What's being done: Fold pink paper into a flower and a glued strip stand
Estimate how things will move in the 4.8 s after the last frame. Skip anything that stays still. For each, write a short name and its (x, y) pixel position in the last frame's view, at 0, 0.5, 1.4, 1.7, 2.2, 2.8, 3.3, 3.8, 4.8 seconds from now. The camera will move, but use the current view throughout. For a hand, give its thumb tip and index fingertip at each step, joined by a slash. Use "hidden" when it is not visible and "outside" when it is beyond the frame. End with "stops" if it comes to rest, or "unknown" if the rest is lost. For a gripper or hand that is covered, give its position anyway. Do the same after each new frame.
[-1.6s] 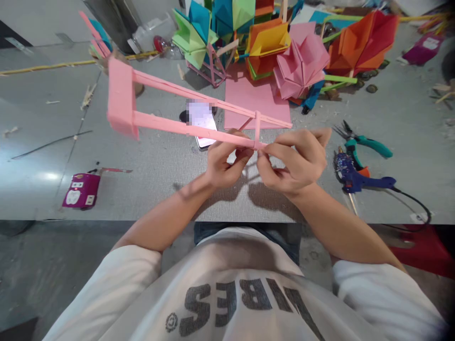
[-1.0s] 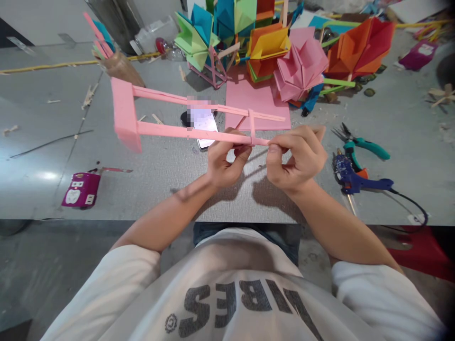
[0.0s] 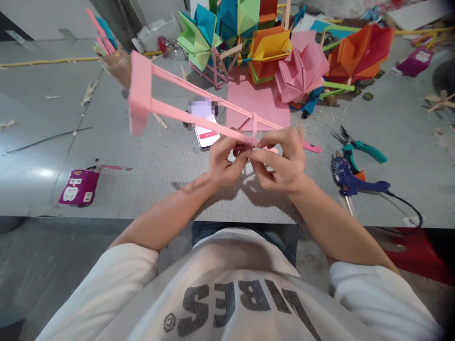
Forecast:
pink paper strip stand: (203, 112) (205, 86) (252, 145) (251, 144) (260, 132) (252, 135) (247, 140) (253, 145) (283, 114)
left hand: (251, 150)/(253, 148) (258, 149)/(246, 150) (246, 144)/(236, 157) (244, 141)/(233, 154) (245, 138)/(243, 129) (240, 131)/(238, 131) (238, 138)/(237, 139) (244, 153)/(240, 154) (216, 107)/(207, 90)
right hand: (253, 156)/(247, 156) (271, 128)/(266, 125) (278, 140)/(270, 156) (270, 139)/(264, 152) (280, 125)/(272, 142) (263, 143)/(255, 150) (254, 152)/(256, 142) (261, 156)/(262, 156) (292, 114)/(295, 124)

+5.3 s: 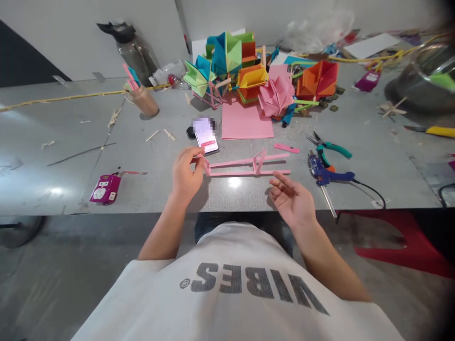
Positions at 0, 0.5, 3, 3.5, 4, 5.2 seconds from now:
pink paper sheet: (247, 121) (247, 121) (247, 121) (244, 114) (244, 114) (239, 114)
left hand: (201, 160)/(206, 152) (247, 181)/(249, 172) unknown
right hand: (285, 178)/(278, 175) (305, 187)/(299, 191) (238, 137)/(237, 138) (233, 133)/(229, 135) (232, 126)/(233, 130) (242, 137)/(243, 131)

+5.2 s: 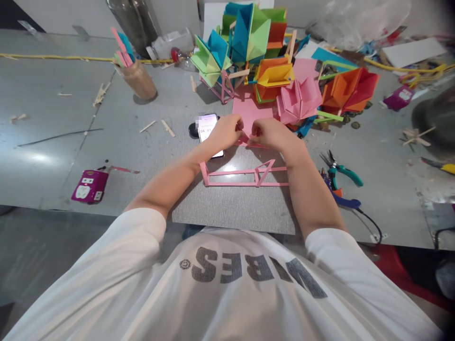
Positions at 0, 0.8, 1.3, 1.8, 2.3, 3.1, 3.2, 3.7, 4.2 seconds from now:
left hand: (239, 134)/(242, 131) (241, 133)/(241, 131) (235, 131)/(240, 120) (235, 122)/(239, 114) (220, 110)/(226, 107) (228, 140)/(241, 134) (229, 140)/(240, 137) (238, 150)/(240, 142) (238, 152)/(240, 146)
right hand: (250, 142)/(253, 136) (256, 143)/(262, 136) (248, 134)/(250, 133) (247, 131)/(243, 131) (250, 129)/(248, 135) (249, 132)/(245, 135) (249, 133)/(244, 136) (259, 137)/(255, 140) unknown

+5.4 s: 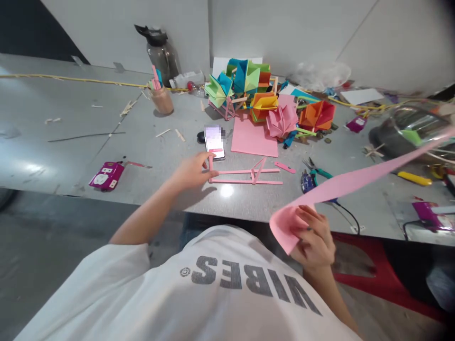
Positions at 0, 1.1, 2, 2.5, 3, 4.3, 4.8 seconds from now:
pink paper strip stand: (245, 175) (246, 135) (249, 128) stops
pink paper sheet: (341, 188) hidden (257, 187) (247, 200) (289, 207) (260, 173) (261, 172)
left hand: (216, 170)/(214, 158) (225, 119)/(219, 120) (225, 202)/(230, 173) (213, 183)/(213, 175) (241, 211)/(247, 207) (251, 187)/(252, 175) (247, 181)/(256, 177)

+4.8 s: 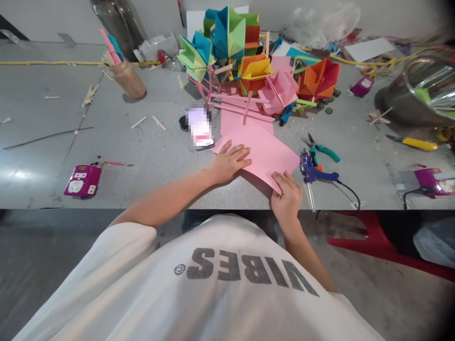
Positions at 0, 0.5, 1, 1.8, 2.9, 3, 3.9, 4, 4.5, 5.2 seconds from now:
pink paper sheet: (256, 155) (262, 146) (259, 144) (244, 161) (211, 171) (211, 171) (210, 174) (210, 175) stops
left hand: (242, 167)/(251, 162) (241, 160)/(254, 155) (234, 161)/(246, 155) (247, 191)/(248, 175) (237, 198)/(235, 170) (237, 199)/(235, 171) (239, 203)/(234, 178) (241, 203)/(239, 181) (244, 206)/(246, 183) (248, 205)/(245, 183)
right hand: (277, 188)/(270, 176) (283, 188)/(276, 173) (265, 183)/(260, 171) (259, 200)/(250, 199) (252, 208)/(249, 201) (252, 212)/(249, 205) (251, 216)/(247, 210) (252, 216)/(247, 211) (253, 213)/(248, 214) (253, 211)/(250, 210)

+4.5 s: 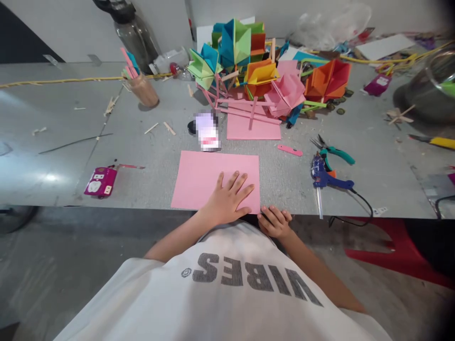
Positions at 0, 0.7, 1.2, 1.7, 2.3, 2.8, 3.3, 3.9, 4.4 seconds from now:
pink paper sheet: (217, 182) (216, 181) (216, 181) (216, 181) (216, 180) (216, 182) (230, 182) (233, 181) (244, 173)

